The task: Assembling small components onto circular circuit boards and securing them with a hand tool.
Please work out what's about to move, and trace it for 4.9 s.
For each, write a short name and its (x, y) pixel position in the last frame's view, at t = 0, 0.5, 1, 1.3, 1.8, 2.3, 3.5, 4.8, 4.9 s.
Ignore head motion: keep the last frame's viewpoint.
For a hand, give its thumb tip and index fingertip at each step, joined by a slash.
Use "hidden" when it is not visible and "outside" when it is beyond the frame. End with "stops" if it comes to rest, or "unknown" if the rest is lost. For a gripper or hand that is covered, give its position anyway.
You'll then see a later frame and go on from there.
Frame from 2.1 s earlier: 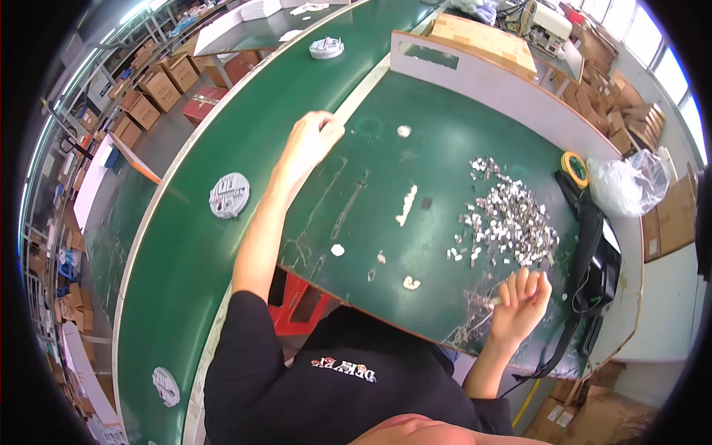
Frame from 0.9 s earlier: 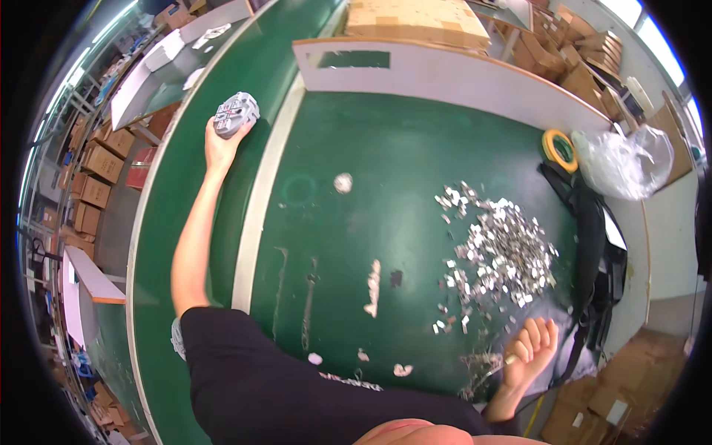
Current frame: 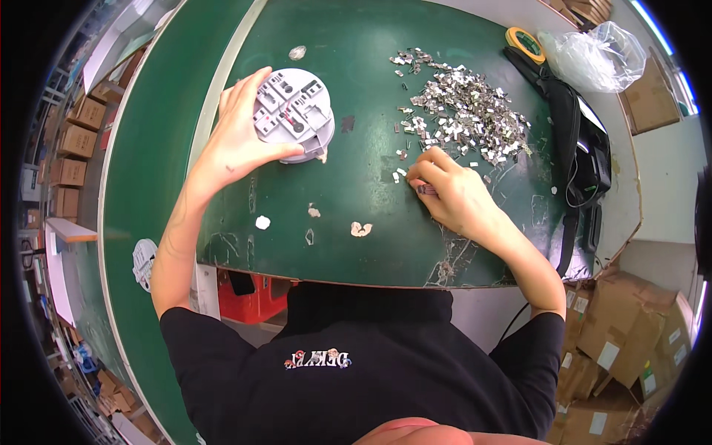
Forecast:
round gray circuit board: (291, 108) (379, 244) (372, 237) (361, 243) (361, 239) (357, 235) (353, 241) (354, 237) (355, 235)
round gray circuit board: (305, 142) (297, 129) stops
small screwdriver: (427, 189) (489, 181) (459, 224) (444, 283) (459, 232) (455, 228) (448, 236) (402, 227) (407, 218)
left hand: (286, 150)/(266, 69) (363, 274)/(391, 198) (385, 270)/(375, 213) (364, 243)/(368, 211) (383, 239)/(392, 230) (382, 244)/(390, 232) (385, 240)/(392, 230) (402, 280)/(386, 200) (404, 281)/(387, 199)
right hand: (423, 186)/(416, 183) (447, 188)/(437, 172) (430, 230)/(424, 224) (425, 282)/(418, 278) (424, 235)/(416, 231) (417, 233)/(412, 228) (413, 235)/(404, 229) (434, 182)/(447, 230) (427, 182)/(440, 233)

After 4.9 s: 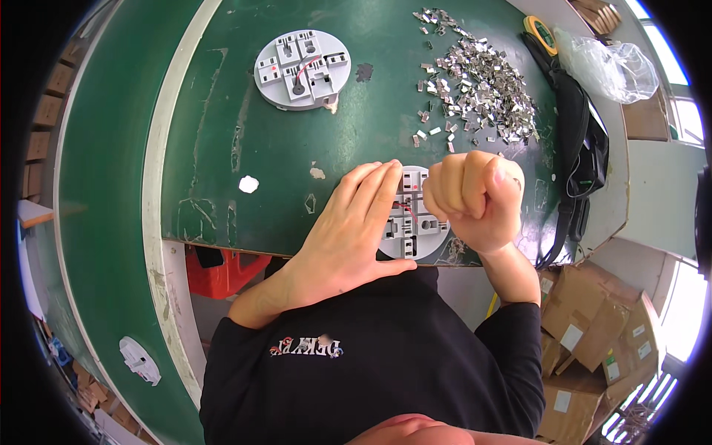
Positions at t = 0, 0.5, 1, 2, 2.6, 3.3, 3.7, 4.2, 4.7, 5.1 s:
round gray circuit board: (411, 212) (408, 212) (404, 204) (404, 207) (401, 207) (398, 209) (399, 210) (404, 207) (397, 211) (108, 123)
small screwdriver: (444, 192) (446, 161) (446, 142) (468, 243) (459, 222) (438, 213) (437, 210) (439, 207) (442, 202) (520, 142)
left hand: (409, 259)/(405, 165) (406, 254)/(400, 167) (398, 246)/(397, 164) (396, 209)/(404, 201) (387, 214)/(392, 206) (382, 210)/(386, 202) (382, 221)/(385, 194) (404, 253)/(405, 163) (388, 251)/(389, 159) (159, 115)/(100, 115)
right hand: (483, 156)/(483, 214) (490, 156)/(489, 205) (432, 142)/(422, 134) (427, 215)/(425, 209) (421, 209)/(411, 203) (413, 210)/(407, 206) (421, 201)/(420, 208) (475, 205)/(468, 247) (494, 197)/(492, 236) (478, 137)/(471, 135)

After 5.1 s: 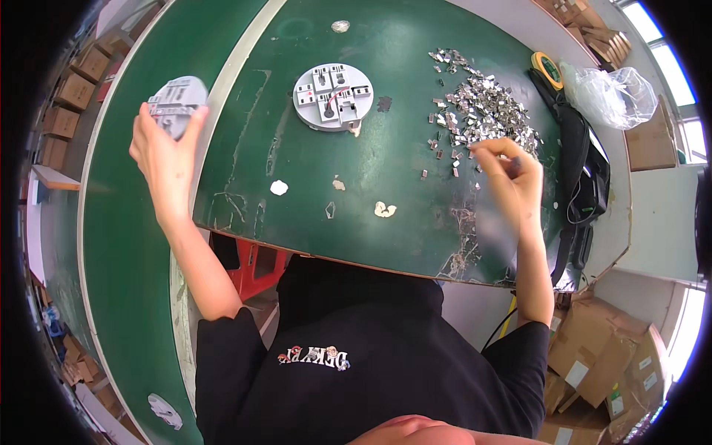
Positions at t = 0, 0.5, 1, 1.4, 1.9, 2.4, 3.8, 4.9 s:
round gray circuit board: (177, 107) (174, 132) stops
round gray circuit board: (333, 97) (338, 94) (412, 226) (420, 218) (420, 223) hidden (415, 221) (417, 222)
small screwdriver: (515, 165) (458, 183) (492, 217) (478, 214) (482, 229) (479, 228) (456, 240) hidden
left hand: (207, 118)/(153, 105) (348, 130)/(312, 69) (377, 258)/(426, 217) (402, 228)/(416, 214) (414, 228)/(422, 222) unknown
right hand: (479, 161)/(473, 159) (440, 184)/(431, 177) (449, 222)/(445, 215) (447, 210)/(441, 204) (444, 228)/(438, 224) (441, 229)/(435, 223) (431, 220)/(427, 215) (477, 166)/(473, 215)

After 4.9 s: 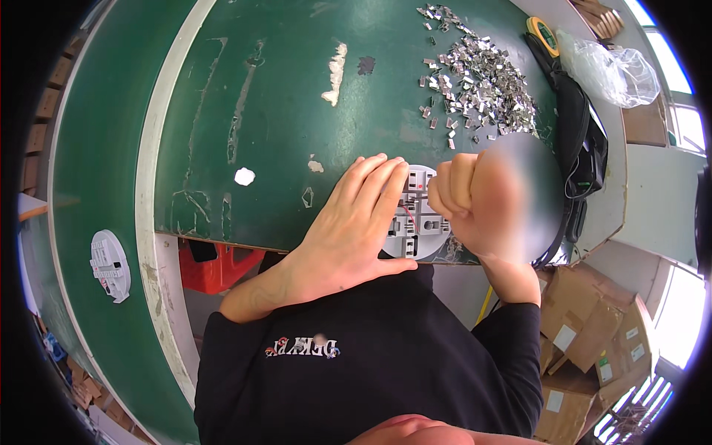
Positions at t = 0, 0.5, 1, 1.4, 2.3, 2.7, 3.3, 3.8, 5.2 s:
small screwdriver: hidden hidden (458, 136) (495, 184) (484, 218) (483, 221) (486, 216) (478, 225) (455, 205)
left hand: (411, 258)/(408, 170) (409, 257)/(406, 169) (411, 255)/(408, 167) (405, 228)/(416, 201) (407, 210)/(412, 205) (408, 210)/(413, 203) (410, 210)/(419, 200) (401, 213)/(410, 205) (404, 239)/(410, 174)
right hand: (494, 157)/(483, 212) (492, 120)/(483, 142) (451, 131)/(437, 120) (448, 187)/(440, 175) (433, 213)/(432, 203) (433, 216)/(433, 205) (436, 214)/(433, 204) (431, 215)/(430, 208) (462, 209)/(478, 238)

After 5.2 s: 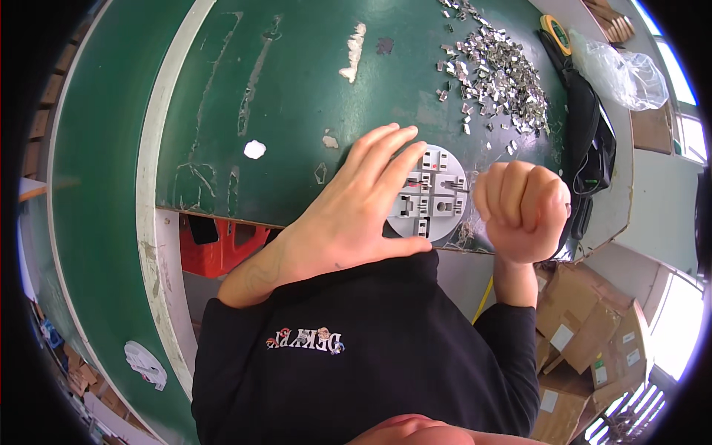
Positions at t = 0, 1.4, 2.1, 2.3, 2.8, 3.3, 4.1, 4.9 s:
round gray circuit board: (424, 194) (71, 124) stops
round gray circuit board: hidden outside outside outside (460, 96) (459, 178) (442, 215) (437, 206)
round gray circuit board: hidden outside outside outside (353, 64) stops
small screwdriver: (472, 189) (466, 216) (473, 178) (474, 170) (476, 152) (526, 171) (508, 200) (498, 201)
left hand: (415, 225)/(424, 158) outside outside (303, 22)/(312, 13) (334, 158)/(360, 145) (379, 190)/(399, 181) (410, 213)/(423, 205) (421, 208)/(434, 202)
right hand: (478, 192)/(494, 223) (508, 207)/(504, 246) (500, 204)/(500, 233) (501, 192)/(510, 223) (467, 146)/(461, 136) (483, 166)/(479, 156) (459, 205)/(455, 194) (451, 205)/(445, 201)

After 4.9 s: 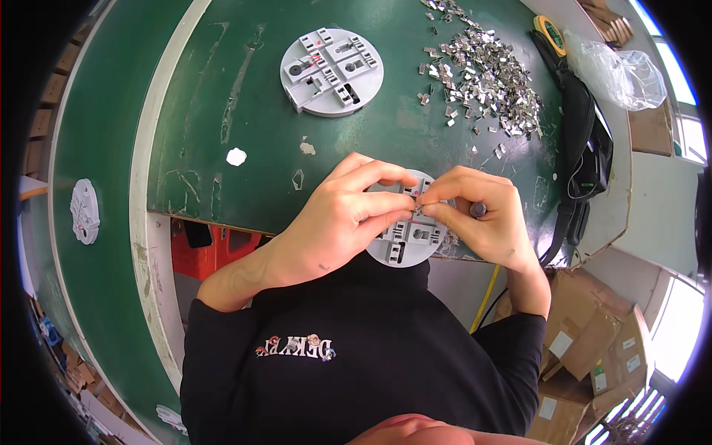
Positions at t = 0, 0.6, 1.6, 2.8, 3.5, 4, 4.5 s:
round gray circuit board: (404, 219) (395, 220) (389, 226) stops
small screwdriver: (477, 209) (453, 234) (451, 239) (415, 245) (454, 236) (437, 249) (416, 249)
left hand: (400, 215)/(413, 209) (390, 215)/(401, 204) (384, 216)/(397, 208) (387, 216)/(397, 209) (384, 216)/(394, 211) (388, 218)/(396, 212) (385, 225)/(398, 210)
right hand: (430, 211)/(423, 208) (422, 217)/(416, 207) (417, 221)/(412, 214) (425, 232)/(405, 216) (421, 218)/(413, 214) (421, 222)/(410, 217) (417, 232)/(405, 225)

